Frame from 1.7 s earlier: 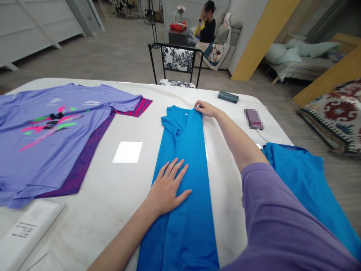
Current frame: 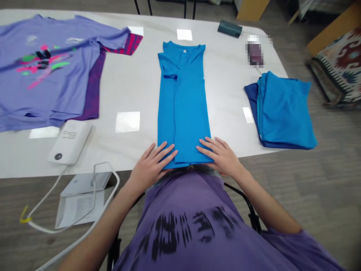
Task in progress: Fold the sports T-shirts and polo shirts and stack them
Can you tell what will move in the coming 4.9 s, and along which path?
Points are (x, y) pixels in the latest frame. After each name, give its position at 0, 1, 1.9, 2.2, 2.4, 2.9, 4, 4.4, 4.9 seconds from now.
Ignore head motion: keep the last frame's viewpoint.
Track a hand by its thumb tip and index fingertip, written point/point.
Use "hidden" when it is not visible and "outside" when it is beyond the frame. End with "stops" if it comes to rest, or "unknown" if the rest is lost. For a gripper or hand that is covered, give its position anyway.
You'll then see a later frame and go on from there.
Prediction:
bright blue T-shirt: (183, 102) (185, 100) (198, 87) (301, 87) (360, 110) (284, 113) (290, 112) stops
lavender printed T-shirt: (42, 72) (42, 72) (42, 72) (42, 72) (42, 72) (42, 72) (42, 72) (38, 74) (25, 68)
left hand: (169, 169)/(178, 153) (168, 61)/(164, 70) (192, 49)/(179, 47) unknown
right hand: (205, 164)/(196, 149) (200, 63)/(203, 68) (240, 49)/(238, 56) outside outside (290, 94)/(292, 87) (134, 64)/(135, 66) (116, 47)/(118, 44) (109, 18)/(113, 22)

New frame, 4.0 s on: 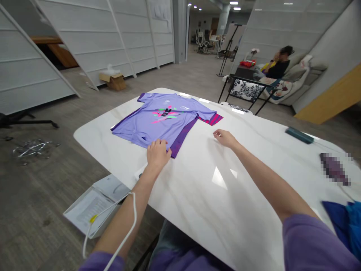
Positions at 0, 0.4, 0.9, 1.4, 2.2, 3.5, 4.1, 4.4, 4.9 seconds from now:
lavender printed T-shirt: (161, 118) (160, 117) (159, 115) (165, 114) (270, 207) (254, 187) (292, 216) (288, 222) (285, 221)
left hand: (169, 148)/(168, 144) (168, 145)/(161, 140) (166, 138)/(164, 138) (170, 123)/(167, 122) (287, 238)/(277, 221) (241, 135)/(236, 127) (227, 223)/(229, 197) (200, 221)/(199, 213) (188, 208)/(186, 204)
right hand: (215, 135)/(214, 135) (206, 119)/(207, 117) (212, 108)/(212, 109) (222, 94)/(221, 97) (306, 170)/(308, 166) (285, 155)/(297, 150) outside outside outside

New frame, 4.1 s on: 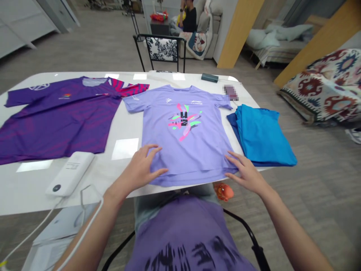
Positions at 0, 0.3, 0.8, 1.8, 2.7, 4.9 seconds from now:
lavender printed T-shirt: (185, 132) (185, 134) (183, 133) (181, 138) (183, 137) (194, 139)
left hand: (165, 167)/(162, 148) (145, 180)/(145, 176) (126, 180)/(126, 178) (148, 139)/(149, 130) (152, 120)/(142, 111) (173, 168)/(175, 152)
right hand: (227, 174)/(224, 155) (236, 171)/(234, 167) (243, 168)/(240, 165) (220, 141)/(219, 131) (193, 101)/(199, 97) (175, 91)/(177, 91)

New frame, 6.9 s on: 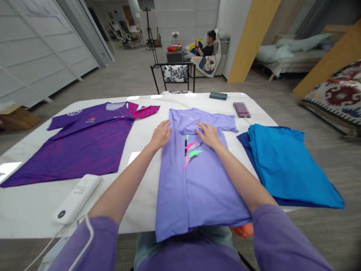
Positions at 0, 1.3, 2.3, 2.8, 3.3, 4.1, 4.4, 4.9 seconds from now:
lavender printed T-shirt: (196, 164) (197, 165) (197, 164) (196, 158) (196, 159) (177, 164) (184, 164) (182, 164)
left hand: (171, 129)/(172, 122) (177, 118)/(175, 112) (180, 113)/(175, 106) (265, 223)/(255, 199) (251, 215)/(251, 211) (175, 228)/(182, 216) (176, 207)/(171, 199) (179, 212)/(174, 220)
right hand: (198, 132)/(196, 125) (203, 113)/(202, 112) (216, 114)/(219, 112) unknown

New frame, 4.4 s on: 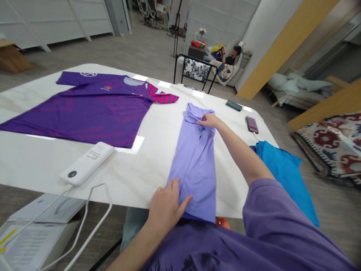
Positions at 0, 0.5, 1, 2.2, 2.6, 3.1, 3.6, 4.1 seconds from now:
lavender printed T-shirt: (196, 158) (197, 157) (195, 153) (200, 154) (198, 157) (199, 162) (199, 210) (203, 151)
left hand: (188, 194)/(182, 187) (190, 199)/(183, 205) (190, 202)/(183, 206) (185, 196)/(193, 173) (174, 215)/(183, 189) (167, 209)/(187, 204) outside (193, 122)/(187, 123)
right hand: (198, 123)/(202, 121) (197, 117)/(195, 116) (201, 110)/(202, 108) (190, 129)/(191, 117) (210, 187)/(203, 160) (212, 214)/(198, 205) outside (215, 126)/(215, 127)

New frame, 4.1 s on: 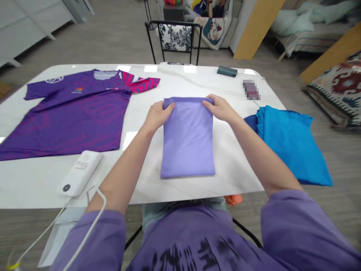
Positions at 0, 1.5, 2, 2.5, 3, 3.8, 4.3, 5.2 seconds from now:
lavender printed T-shirt: (188, 137) (345, 135) (314, 151) (299, 149) (284, 125) stops
dark purple T-shirt with pink striped sleeve: (76, 114) (76, 114) (76, 114) (76, 114) (76, 114) (144, 120) (170, 128) (170, 133)
right hand: (201, 104)/(203, 104) outside (299, 120)/(300, 112) (286, 123)/(288, 114) (157, 106)/(162, 102) (193, 90)/(198, 91) (211, 93)/(213, 88) (226, 80)/(229, 77)

